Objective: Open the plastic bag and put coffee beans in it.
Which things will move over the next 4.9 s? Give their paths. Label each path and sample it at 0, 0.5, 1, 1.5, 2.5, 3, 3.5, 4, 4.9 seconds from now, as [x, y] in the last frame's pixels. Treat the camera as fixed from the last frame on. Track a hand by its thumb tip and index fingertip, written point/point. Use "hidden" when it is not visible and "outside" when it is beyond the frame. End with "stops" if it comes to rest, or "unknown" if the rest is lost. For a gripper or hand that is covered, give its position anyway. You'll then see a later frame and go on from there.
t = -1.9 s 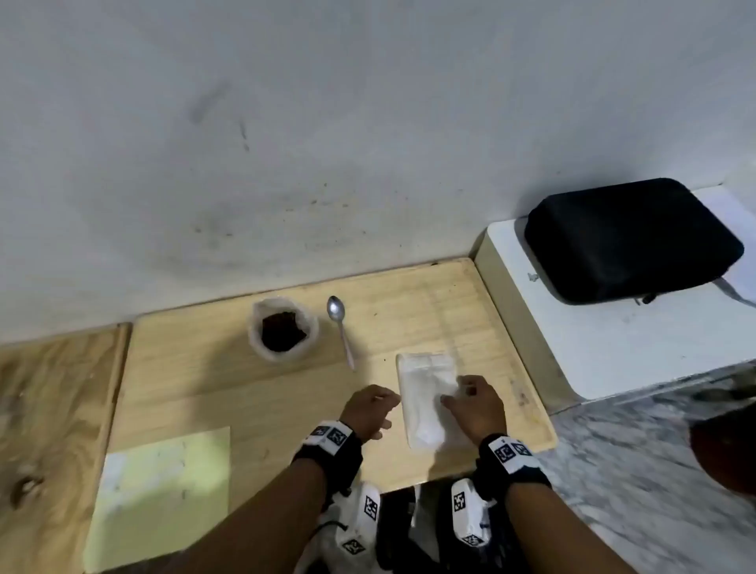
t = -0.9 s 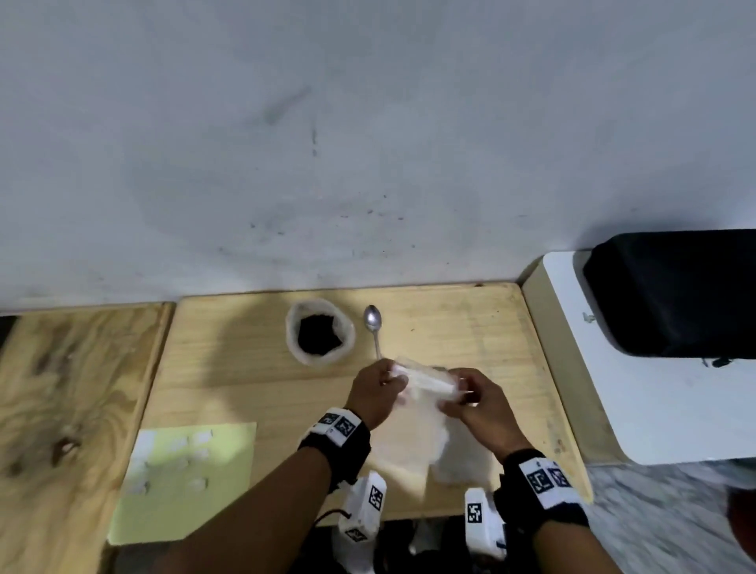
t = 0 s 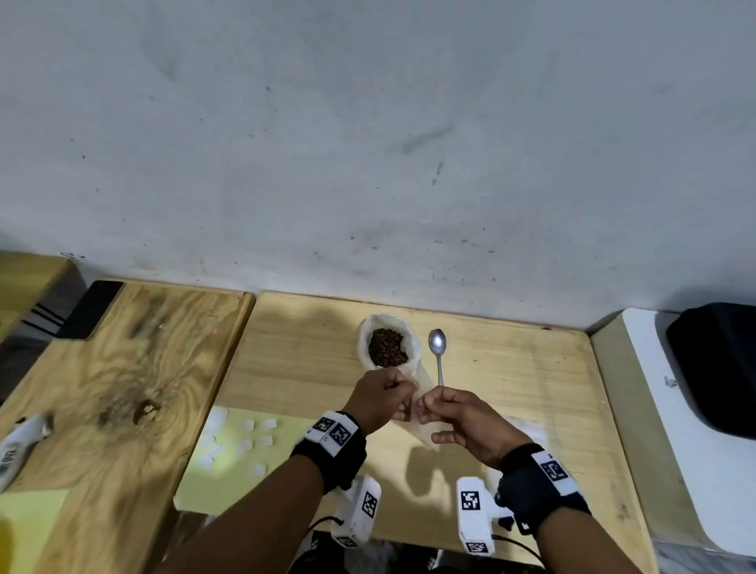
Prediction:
clear plastic zip bag: [418, 408] [423, 378] [416, 391] [415, 377] [396, 386] [365, 374] [363, 378] [364, 376] [370, 370]
metal spoon: [438, 359] [438, 359] [438, 359] [438, 359] [438, 359] [438, 357] [437, 358] [455, 347] [421, 364]
left hand: [417, 385]/[411, 396] [409, 392]/[409, 389] [409, 379]/[407, 395] [442, 408]/[411, 340] [398, 409]/[396, 351] [372, 396]/[366, 345] [368, 401]/[363, 348] [371, 401]/[364, 351] [373, 388]/[366, 344]
right hand: [423, 397]/[423, 404] [421, 403]/[418, 398] [421, 390]/[425, 396] [437, 373]/[442, 371] [448, 380]/[445, 382] [439, 393]/[442, 396] [453, 385]/[448, 390] [474, 352]/[479, 361] [422, 360]/[430, 370]

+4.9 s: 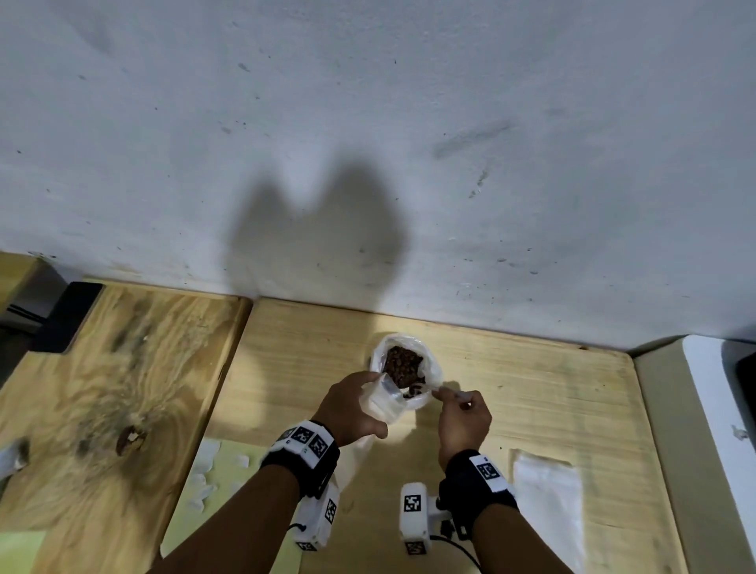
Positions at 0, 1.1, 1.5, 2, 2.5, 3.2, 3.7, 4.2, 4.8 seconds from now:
metal spoon: [439, 394] [448, 409] [449, 399] [435, 387] [421, 371] [446, 393] [448, 421] [449, 398] [436, 372]
right hand: [441, 392]/[451, 406] [468, 385]/[495, 406] [470, 383]/[491, 401] [453, 387]/[461, 398] [426, 383]/[438, 391] [476, 393]/[495, 408] [466, 409]/[492, 431] [468, 393]/[485, 411] [445, 375]/[456, 391]

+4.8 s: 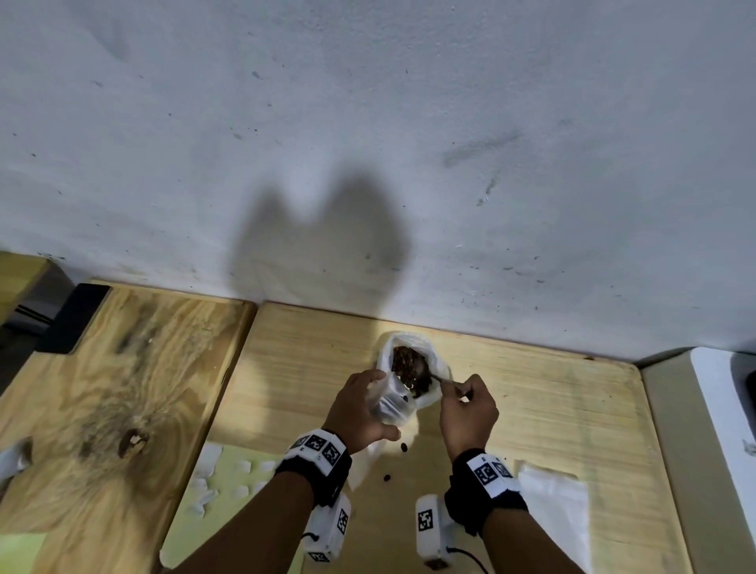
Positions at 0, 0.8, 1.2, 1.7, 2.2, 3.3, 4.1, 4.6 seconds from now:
clear plastic zip bag: [391, 406] [387, 412] [383, 422] [389, 424] [384, 421] [394, 452] [407, 444] [414, 453]
metal spoon: [442, 380] [446, 387] [446, 410] [439, 413] [447, 378] hidden hidden hidden
left hand: [399, 433]/[384, 374] [395, 437]/[377, 375] [395, 443]/[375, 384] [402, 443]/[381, 385] [400, 443]/[375, 383] [419, 452]/[385, 371] [398, 387]/[396, 390] [389, 377]/[393, 390]
right hand: [449, 383]/[460, 400] [471, 404]/[493, 418] [476, 423]/[501, 442] [456, 422]/[482, 445] [482, 377]/[491, 381] [419, 417]/[425, 421] [420, 393]/[423, 392] [439, 392]/[454, 393]

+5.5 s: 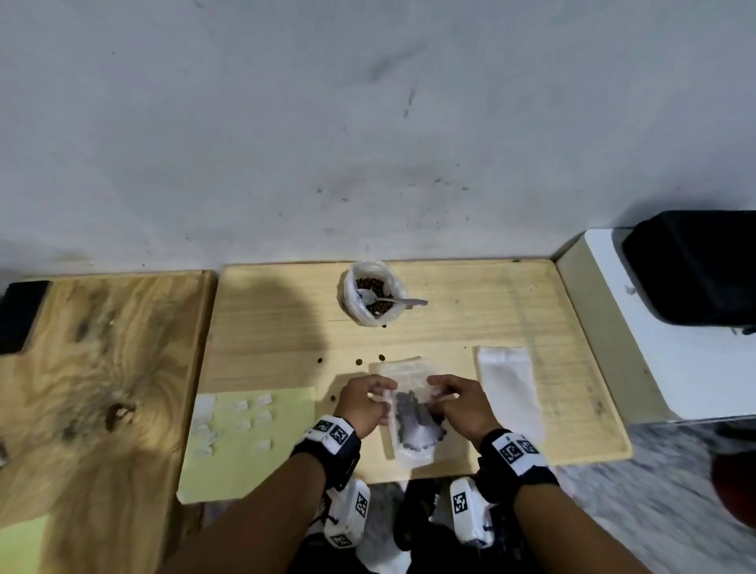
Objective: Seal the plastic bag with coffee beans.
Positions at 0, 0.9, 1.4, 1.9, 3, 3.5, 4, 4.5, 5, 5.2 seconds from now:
clear plastic zip bag: [411, 413] [429, 420] stops
clear plastic zip bag: [509, 391] [509, 391] [536, 388] [498, 373] [354, 323] [375, 296] [381, 277] [383, 281] [371, 288] [360, 292]
left hand: [383, 409]/[397, 392] [490, 383]/[481, 375] [502, 389]/[492, 380] [462, 351]/[479, 345] [356, 318]/[349, 330] [365, 285]/[354, 307] [404, 315]/[367, 245] [401, 322]/[382, 253] [387, 320]/[371, 274] [376, 319]/[354, 285]
right hand: [436, 409]/[428, 385] [509, 390]/[533, 375] [536, 388]/[540, 388] [507, 355]/[513, 329] [366, 329]/[364, 327] [388, 288]/[394, 290] [398, 276]/[398, 271] [389, 284]/[391, 291] [396, 292]/[378, 291] [400, 300]/[391, 292]

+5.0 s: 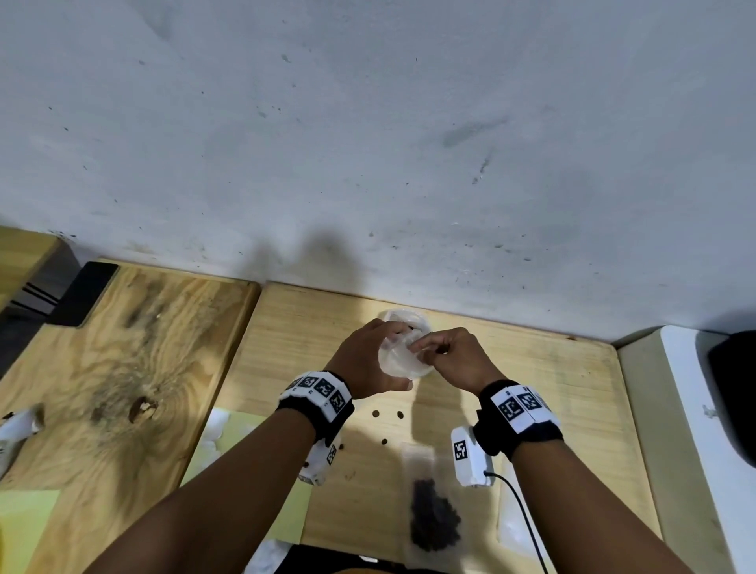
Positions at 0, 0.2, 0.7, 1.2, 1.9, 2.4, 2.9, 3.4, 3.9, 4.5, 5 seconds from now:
clear plastic zip bag: [402, 354] [389, 354] [396, 351] [388, 353] [394, 359] [389, 357] stops
metal spoon: hidden [428, 354] [432, 361] [440, 338] [424, 357] [435, 352] [446, 345] [446, 347] [433, 362] [429, 348] [440, 345]
left hand: [412, 387]/[405, 332] [401, 381]/[386, 336] [414, 371]/[398, 344] [405, 370]/[382, 338] [411, 379]/[396, 351] [404, 380]/[385, 343] [405, 381]/[382, 339] [404, 378]/[383, 340] [405, 376]/[388, 340] [398, 375]/[384, 344] [402, 377]/[379, 335]
right hand: [429, 356]/[409, 352] [431, 364]/[423, 355] [437, 363]/[448, 372] [456, 337]/[466, 340] [428, 359]/[436, 364] [445, 357]/[458, 358] [473, 347]/[492, 353] [468, 344]/[477, 353] [448, 356]/[457, 369] [439, 361]/[457, 365] [467, 347]/[489, 355]

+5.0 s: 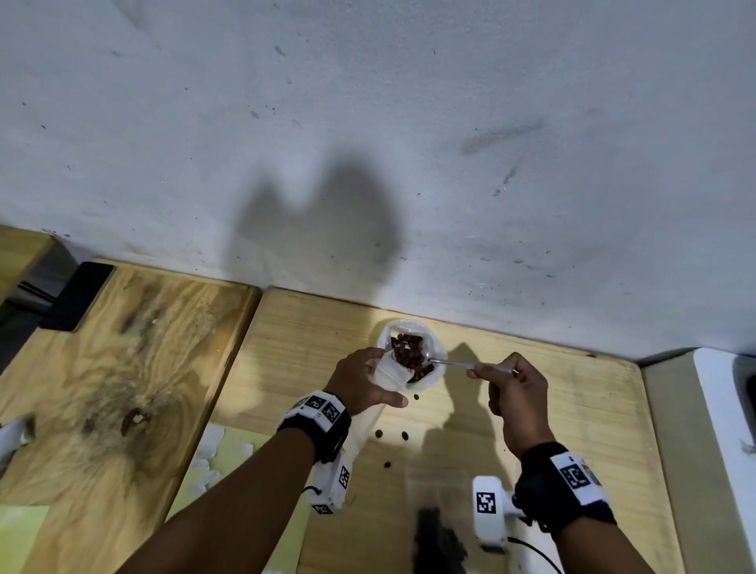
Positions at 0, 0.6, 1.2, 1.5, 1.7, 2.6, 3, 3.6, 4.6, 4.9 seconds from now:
clear plastic zip bag: [390, 375] [400, 373] [397, 375] [396, 373] [400, 374] [400, 377] [402, 381] [396, 371] [382, 374] [372, 373]
metal spoon: [449, 363] [447, 361] [454, 361] [445, 362] [443, 370] [453, 368] [447, 375] [448, 367] [452, 358] [428, 369]
left hand: [408, 401]/[384, 351] [417, 399]/[400, 360] [404, 404]/[396, 357] [402, 406]/[396, 357] [410, 407]/[401, 359] [412, 410]/[397, 360] [414, 413]/[399, 364] [408, 400]/[387, 352] [402, 397]/[375, 350] [399, 382]/[368, 337]
right hand: [479, 371]/[504, 383] [457, 366]/[469, 374] [465, 370]/[477, 382] [457, 374]/[469, 389] [443, 374]/[456, 389] [464, 371]/[476, 384] [464, 382]/[476, 393] [458, 381]/[484, 393] [485, 364]/[484, 372] [448, 379]/[450, 386]

